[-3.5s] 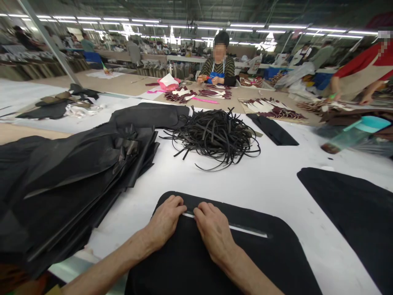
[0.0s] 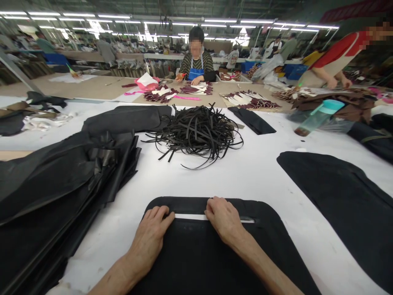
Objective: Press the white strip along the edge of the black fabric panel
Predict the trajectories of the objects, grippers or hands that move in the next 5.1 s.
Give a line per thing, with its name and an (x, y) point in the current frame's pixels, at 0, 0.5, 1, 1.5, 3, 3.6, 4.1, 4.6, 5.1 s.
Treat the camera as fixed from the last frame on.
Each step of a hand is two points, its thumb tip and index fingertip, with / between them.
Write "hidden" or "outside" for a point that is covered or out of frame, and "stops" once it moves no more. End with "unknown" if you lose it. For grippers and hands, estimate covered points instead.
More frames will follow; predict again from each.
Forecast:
black fabric panel with slit: (208, 250) (208, 251) (211, 247) (214, 247) (211, 241) (221, 249) (211, 244) (207, 247) (208, 249)
left hand: (158, 222)/(174, 215) (186, 228)/(199, 217) (190, 228)/(197, 217) (195, 230)/(208, 215) (225, 223)/(243, 215) (212, 233)/(217, 217) (171, 256)/(187, 235) (173, 251)/(179, 226) (173, 251)/(181, 229)
right hand: (209, 209)/(209, 213) (212, 215)/(207, 209) (239, 214)/(238, 220) (240, 212)/(238, 216) (251, 219)/(253, 215) (257, 215)/(261, 220) (240, 213)/(240, 220) (176, 208)/(179, 211) (176, 204)/(181, 204)

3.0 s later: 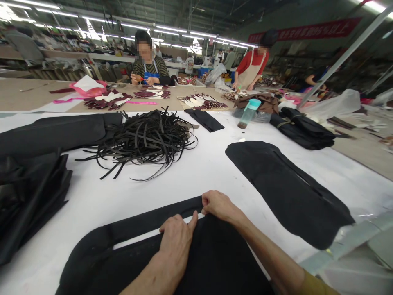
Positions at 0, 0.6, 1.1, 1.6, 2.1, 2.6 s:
black fabric panel with slit: (166, 254) (175, 259) (161, 259) (159, 264) (161, 266) (163, 269)
left hand: (179, 229)/(197, 213) (165, 245)/(172, 225) outside/(134, 261) (120, 287)/(126, 254) (119, 289)/(128, 257) (129, 283)/(132, 241)
right hand: (205, 214)/(206, 209) (208, 209)/(211, 213) (190, 214)/(192, 221) (122, 233)/(127, 234) (123, 227)/(131, 225) (150, 257)/(143, 234)

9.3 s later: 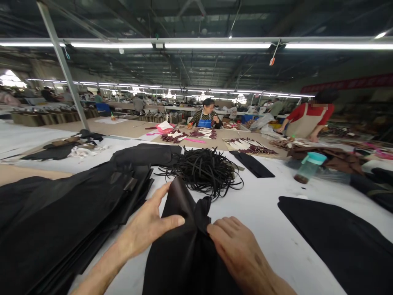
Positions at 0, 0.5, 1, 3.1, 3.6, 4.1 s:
black fabric panel with slit: (184, 246) (192, 253) (191, 250) hidden hidden outside
left hand: (182, 215)/(178, 191) (198, 229)/(194, 235) (185, 210)/(178, 230) unknown
right hand: (214, 234)/(210, 243) (212, 234)/(205, 232) (216, 222)/(219, 238) unknown

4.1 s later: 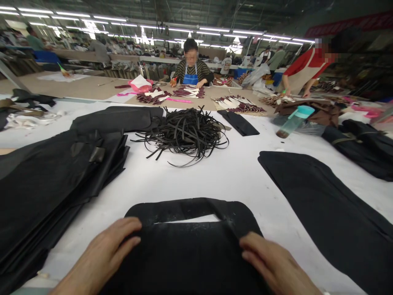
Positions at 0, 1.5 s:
left hand: (136, 241)/(142, 232) (133, 224)/(140, 209)
right hand: (246, 254)/(239, 255) (241, 211)/(241, 212)

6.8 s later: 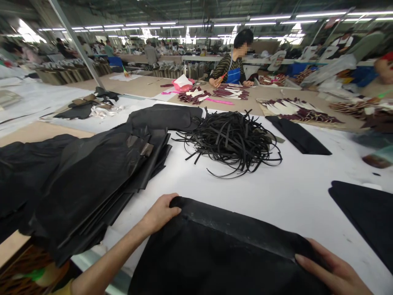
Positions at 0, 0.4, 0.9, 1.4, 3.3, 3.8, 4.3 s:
black fabric panel with slit: (221, 256) (222, 260) (230, 264) (225, 232) (228, 270) (230, 272) (229, 266)
left hand: (182, 211)/(184, 209) (172, 206)/(178, 203) unknown
right hand: (296, 254)/(287, 237) (296, 247)/(293, 240) (300, 254)/(296, 258) (291, 240)/(287, 246) outside (295, 280)/outside (291, 264)/(291, 276)

